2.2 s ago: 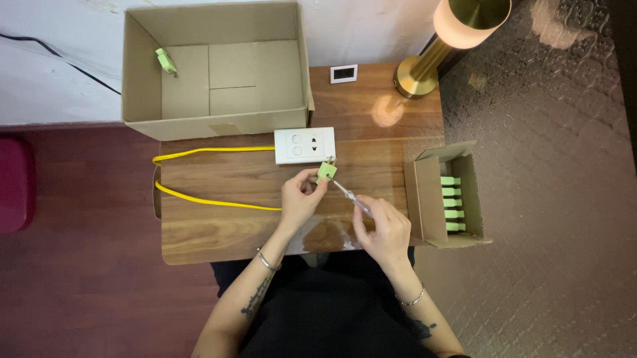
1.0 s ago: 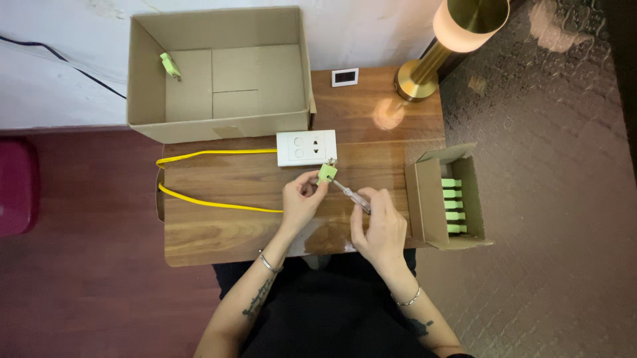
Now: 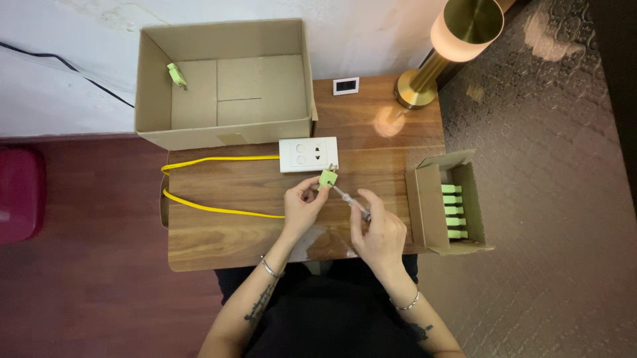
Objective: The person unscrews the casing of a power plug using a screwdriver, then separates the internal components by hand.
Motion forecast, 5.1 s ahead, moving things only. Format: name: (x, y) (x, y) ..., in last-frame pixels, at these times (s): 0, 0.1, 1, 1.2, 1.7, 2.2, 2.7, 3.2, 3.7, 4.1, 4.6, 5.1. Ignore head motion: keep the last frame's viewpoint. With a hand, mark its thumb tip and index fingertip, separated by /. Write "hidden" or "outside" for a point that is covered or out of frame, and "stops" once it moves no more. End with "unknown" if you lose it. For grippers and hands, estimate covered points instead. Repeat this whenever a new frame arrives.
right hand: (356, 207)/(359, 193) (356, 207)/(360, 193) (355, 211)/(355, 206) (355, 209)/(355, 206) (354, 207)/(355, 204) (356, 211)/(354, 206) (354, 209)/(354, 205) (353, 203)/(364, 209) (354, 209)/(355, 206) stops

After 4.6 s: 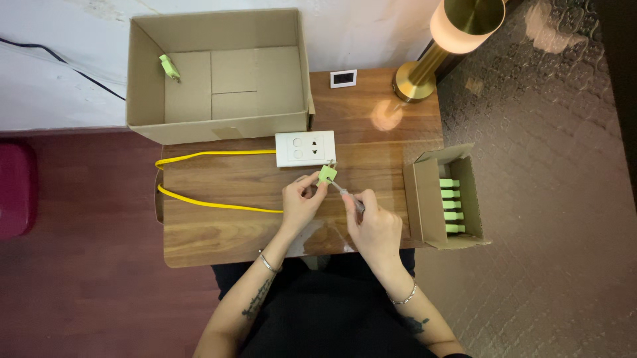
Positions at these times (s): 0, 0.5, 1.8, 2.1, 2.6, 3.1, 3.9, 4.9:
light green plug with yellow cord: (327, 174) (328, 175) (327, 174) (326, 174) (323, 171) (325, 172) (322, 156) (315, 143)
clear-handled screwdriver: (348, 196) (350, 197) (350, 195) (350, 195) (370, 167) (363, 163) hidden (361, 165)
left hand: (324, 185)/(322, 171) (325, 186)/(323, 171) (322, 186)/(319, 170) (322, 185)/(319, 169) (321, 182)/(319, 170) (323, 183)/(320, 171) (325, 197)/(331, 194) (307, 159)/(294, 140)
right hand: (345, 200)/(357, 203) (351, 207)/(354, 200) (345, 198)/(355, 201) (349, 198)/(355, 202) (370, 174)/(376, 174) (362, 172)/(370, 168) (331, 159)/(318, 150) (309, 148)/(313, 136)

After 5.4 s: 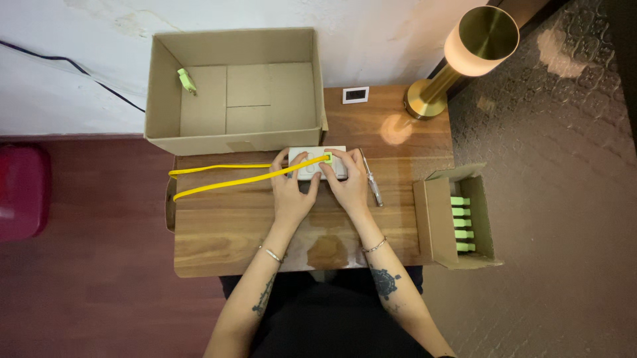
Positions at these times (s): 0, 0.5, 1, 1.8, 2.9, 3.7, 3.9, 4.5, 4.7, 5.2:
left hand: (318, 173)/(306, 154) (319, 173)/(309, 156) (319, 172)/(309, 156) (319, 171)/(309, 158) (308, 165)/(292, 150) (308, 168)/(301, 155) (319, 175)/(308, 157) (326, 179)/(311, 156) stops

